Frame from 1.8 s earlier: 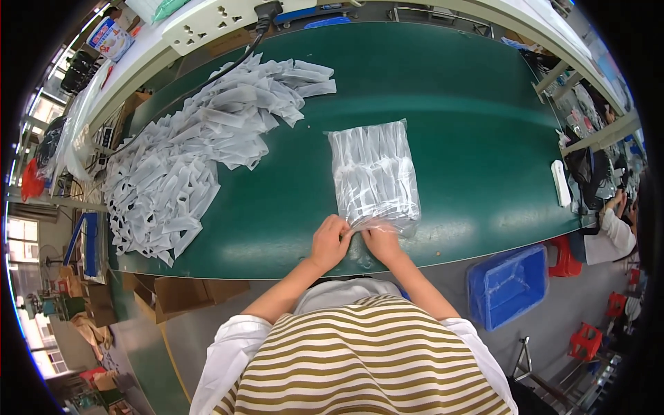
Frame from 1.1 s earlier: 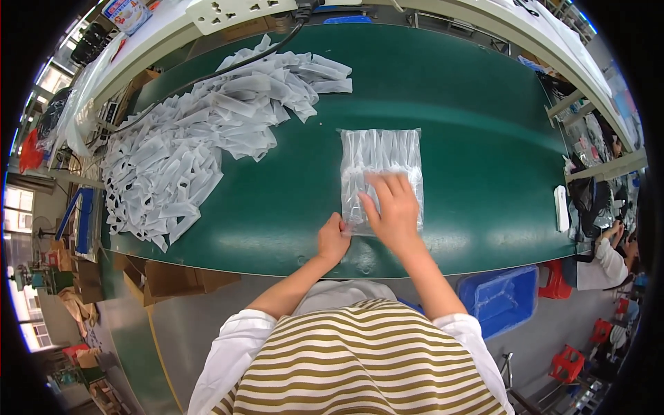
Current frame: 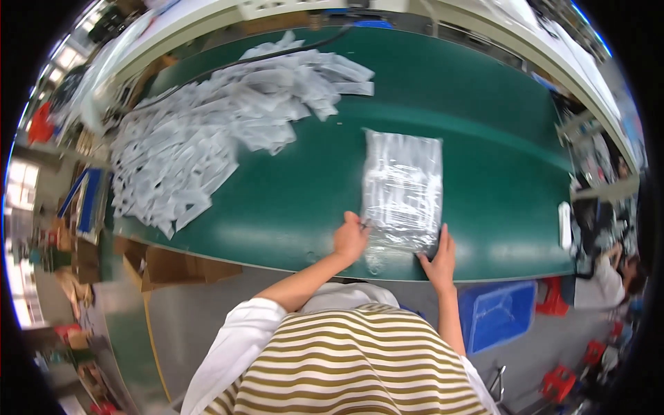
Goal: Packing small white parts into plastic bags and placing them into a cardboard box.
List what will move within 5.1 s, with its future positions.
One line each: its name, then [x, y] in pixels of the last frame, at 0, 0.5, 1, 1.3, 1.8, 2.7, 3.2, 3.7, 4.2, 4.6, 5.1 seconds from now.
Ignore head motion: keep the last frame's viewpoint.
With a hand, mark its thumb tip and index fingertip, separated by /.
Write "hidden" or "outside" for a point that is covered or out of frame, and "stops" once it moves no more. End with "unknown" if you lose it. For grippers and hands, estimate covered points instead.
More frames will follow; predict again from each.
clear bag packed with white parts: [403, 193] [395, 204] [178, 310] [145, 331] [124, 300] [148, 251] [146, 251] [165, 247] [155, 252] [145, 253] [145, 253]
left hand: [370, 227]/[356, 223] [350, 218]/[361, 209] [179, 329]/[177, 330] [155, 349]/[152, 349] [132, 319]/[129, 317] [149, 265]/[149, 263] [145, 261]/[146, 259] [146, 260]/[146, 259] [147, 263]/[147, 259] [71, 272]/[73, 265] [56, 341]/[51, 330]
right hand: [427, 253]/[443, 227] [441, 234]/[443, 215] [201, 279]/[198, 273] [154, 302]/[152, 305] [129, 278]/[128, 283] [153, 239]/[154, 240] [149, 241]/[151, 239] [160, 251]/[166, 248] [151, 244]/[154, 238] [143, 282]/[147, 281] [95, 279]/[92, 275]

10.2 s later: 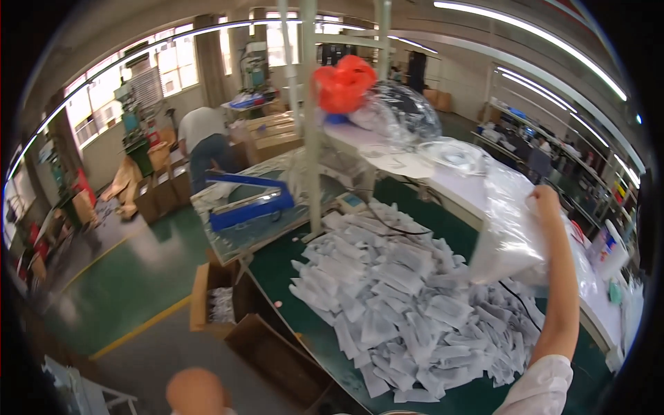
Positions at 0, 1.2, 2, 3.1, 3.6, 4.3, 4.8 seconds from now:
clear plastic bag: [508, 228] [373, 375] [369, 411] [232, 383] [211, 395] outside outside
left hand: outside [348, 370]/[357, 361] [344, 403]/[333, 390] [227, 398]/[231, 390] [217, 392]/[214, 386] outside outside
right hand: [534, 194]/[534, 192] [372, 373]/[377, 357] [397, 395]/[394, 400] [218, 397]/[221, 395] [89, 355]/[82, 339] outside outside

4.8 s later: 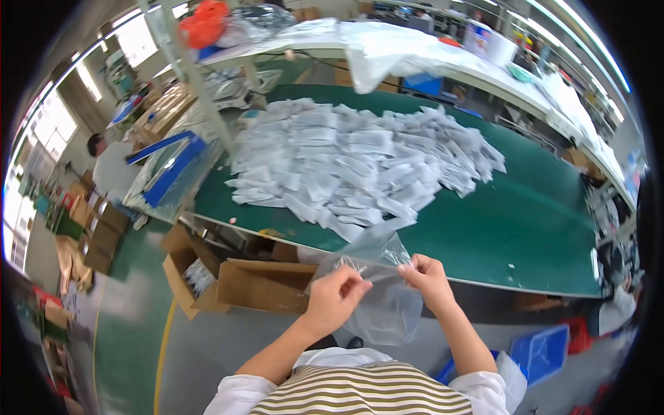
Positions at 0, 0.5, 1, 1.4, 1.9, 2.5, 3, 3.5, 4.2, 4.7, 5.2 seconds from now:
clear plastic bag: [376, 287] [434, 284] [433, 239] [435, 219] [466, 194] [438, 229] [432, 214] [453, 244] [475, 234] [525, 226] [525, 224]
left hand: [368, 286]/[359, 284] [408, 227]/[400, 204] [411, 201]/[404, 204] [425, 185]/[419, 194] [449, 172]/[452, 172] [433, 224]/[424, 221] [454, 221]/[450, 221] [471, 236]/[467, 233] [504, 270]/[509, 262] [501, 245]/[506, 238] [427, 271]/[428, 263]
right hand: [397, 270]/[403, 277] [443, 258]/[436, 262] [475, 213]/[471, 216] [460, 204]/[466, 195] [454, 215]/[433, 218] [464, 214]/[467, 218] [458, 213]/[461, 212] [489, 227]/[490, 229] [483, 245]/[486, 221] [497, 266]/[495, 257] [400, 242]/[390, 231]

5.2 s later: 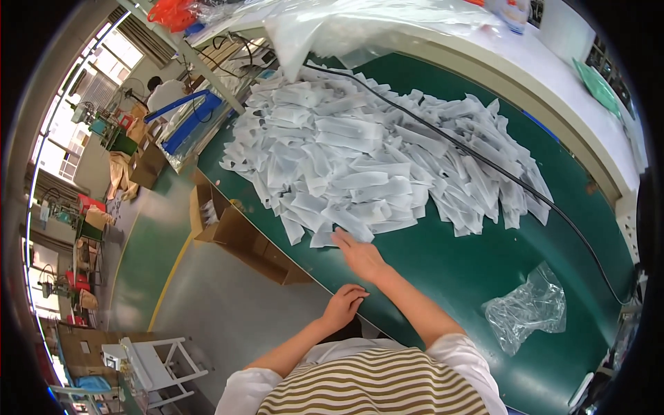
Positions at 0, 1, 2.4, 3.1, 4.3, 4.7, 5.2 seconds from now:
small stack of white sleeved parts: hidden [362, 282] [373, 289] [372, 286] [382, 280] [380, 280] [466, 344]
left hand: [363, 300]/[368, 293] [352, 286]/[355, 277] [363, 296]/[372, 279] [362, 297]/[369, 275] [372, 299]/[388, 274] [374, 290]/[386, 268] [456, 306]/[463, 288]
right hand: [351, 255]/[343, 239] [378, 255]/[378, 249] [404, 266]/[407, 256] [393, 249]/[393, 245] [382, 294]/[396, 269] [373, 298]/[388, 270] [442, 354]/[474, 344]

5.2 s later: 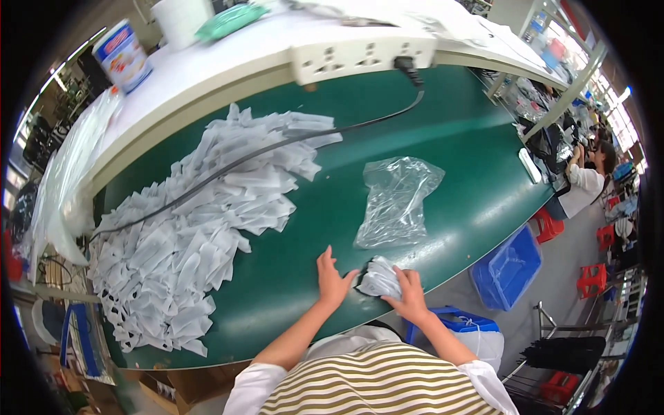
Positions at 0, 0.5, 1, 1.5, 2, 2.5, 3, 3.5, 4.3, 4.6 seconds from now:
clear plastic bag: [396, 201] [389, 196] [357, 220] [397, 231] [426, 215] stops
small stack of white sleeved parts: [380, 279] [406, 233] [380, 229] [392, 203] [425, 197] stops
loose clump of white sleeved parts: hidden hidden hidden hidden hidden [189, 301] [186, 272] [223, 279] [257, 267] [272, 272]
white sleeved part: hidden hidden hidden hidden hidden hidden hidden hidden [264, 293] [324, 311]
left hand: [346, 265]/[334, 250] [385, 234]/[389, 223] [409, 260]/[419, 245] [442, 276]/[448, 261] [526, 267]/[538, 252] [569, 369]/[601, 313] [260, 307]/[238, 295] [266, 304]/[243, 279] [270, 318]/[258, 307] [312, 326]/[310, 318]
right hand: [380, 300]/[390, 269] [398, 244]/[400, 234] [376, 243]/[386, 223] [386, 219]/[400, 197] [437, 234]/[444, 219] [358, 272]/[352, 264] [207, 271]/[189, 253] [244, 274]/[233, 262] [314, 271]/[299, 264] [336, 282]/[327, 272]

